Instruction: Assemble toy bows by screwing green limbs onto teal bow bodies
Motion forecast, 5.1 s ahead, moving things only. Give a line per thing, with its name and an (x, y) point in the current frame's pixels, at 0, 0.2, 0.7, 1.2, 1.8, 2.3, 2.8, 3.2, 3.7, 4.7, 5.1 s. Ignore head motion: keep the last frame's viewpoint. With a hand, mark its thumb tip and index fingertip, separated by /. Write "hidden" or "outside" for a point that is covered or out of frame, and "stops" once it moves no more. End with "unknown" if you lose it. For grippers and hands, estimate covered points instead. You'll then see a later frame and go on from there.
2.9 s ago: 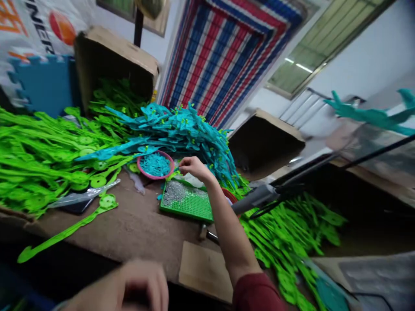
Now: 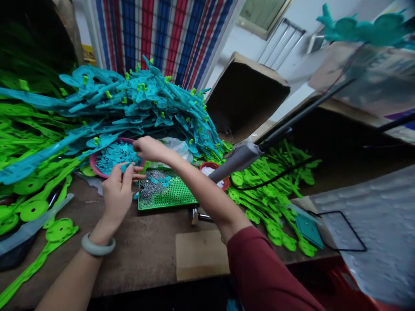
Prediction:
small teal plastic piece: hidden hidden hidden hidden hidden (98, 160) (84, 158) (136, 169) (132, 171) (129, 171) (125, 169)
left hand: (134, 167)/(136, 166) (147, 176)/(149, 177) (154, 183)/(158, 186) (163, 191)/(168, 183) (112, 159)/(111, 152) (101, 155)/(100, 155) (89, 154)/(88, 155) (143, 172)/(139, 166) (140, 170)/(136, 166) (139, 171)/(134, 165) (133, 168)/(129, 163)
right hand: (140, 155)/(138, 156) (132, 159)/(127, 157) (132, 151)/(130, 155) (124, 154)/(124, 159) (124, 153)/(128, 152) (125, 152)/(121, 154) (121, 152)/(117, 153) (175, 171)/(171, 172) (184, 174)/(178, 175) (162, 185)/(161, 183) (159, 180)/(157, 181)

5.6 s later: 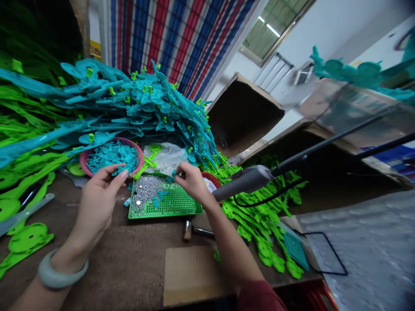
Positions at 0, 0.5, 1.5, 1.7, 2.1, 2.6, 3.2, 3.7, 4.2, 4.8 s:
small teal plastic piece: (119, 171) (128, 173) (149, 182) (154, 188) (137, 179) (138, 180) (136, 179) (135, 179) (134, 177) (140, 178)
small teal plastic piece: (174, 174) (181, 181) stops
left hand: (129, 171)/(123, 165) (137, 176)/(130, 173) (155, 185)/(148, 178) (161, 191)/(155, 183) (136, 178)/(138, 173) (136, 178)/(137, 177) (135, 177)/(135, 175) (132, 177)/(136, 174) (132, 177)/(135, 173) (143, 178)/(137, 174)
right hand: (178, 176)/(177, 177) (185, 178)/(186, 178) (181, 183)/(179, 182) (172, 189)/(169, 184) (186, 186)/(179, 187) (183, 184)/(173, 180) (166, 196)/(164, 194) (169, 187)/(167, 183) (161, 200)/(162, 202) (157, 203)/(156, 205)

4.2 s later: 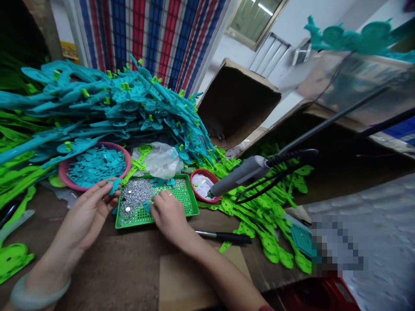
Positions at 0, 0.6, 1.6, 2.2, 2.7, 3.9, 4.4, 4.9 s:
small teal plastic piece: (115, 185) (121, 186) (123, 187) (126, 188) (142, 199) hidden hidden hidden
left hand: (114, 185)/(116, 181) (122, 186)/(119, 181) (125, 187)/(120, 183) (129, 188)/(126, 184) (133, 213)/(131, 204) (122, 238)/(130, 227) (119, 232)/(123, 229) (117, 232)/(121, 229)
right hand: (152, 206)/(153, 207) (147, 210)/(146, 211) (176, 190)/(167, 182) (175, 188)/(171, 185) (170, 192)/(164, 190) (138, 203)/(138, 194) (137, 206)/(141, 203) (134, 200)/(135, 200)

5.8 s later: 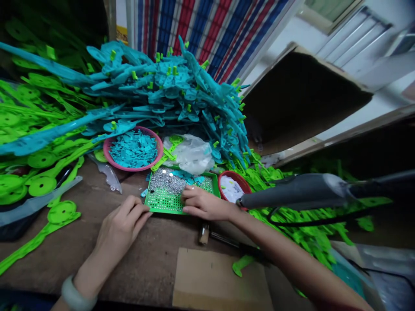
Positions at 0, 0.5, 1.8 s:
right hand: (179, 210)/(189, 213) (154, 239)/(151, 228) (178, 199)/(185, 208)

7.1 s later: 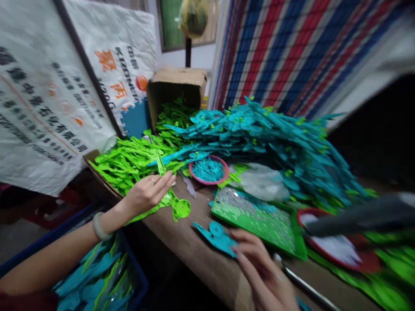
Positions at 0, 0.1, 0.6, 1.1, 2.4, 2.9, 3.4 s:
teal bow body: (250, 263) outside stops
green bow limb with round end: (167, 187) (200, 209) (226, 231) (244, 263) (253, 267) (253, 283) (261, 285)
left hand: (161, 186)/(175, 179) (188, 208)/(209, 202) (238, 251)/(240, 242) (227, 262)/(236, 250) (250, 275)/(252, 288) (249, 287)/(254, 265) (264, 286)/(259, 304)
right hand: (239, 252)/(231, 253) (221, 247)/(214, 252) (281, 282)/(271, 279) (249, 281)/(254, 291) (278, 276)/(282, 279) (295, 292)/(282, 290) (281, 275)/(273, 279)

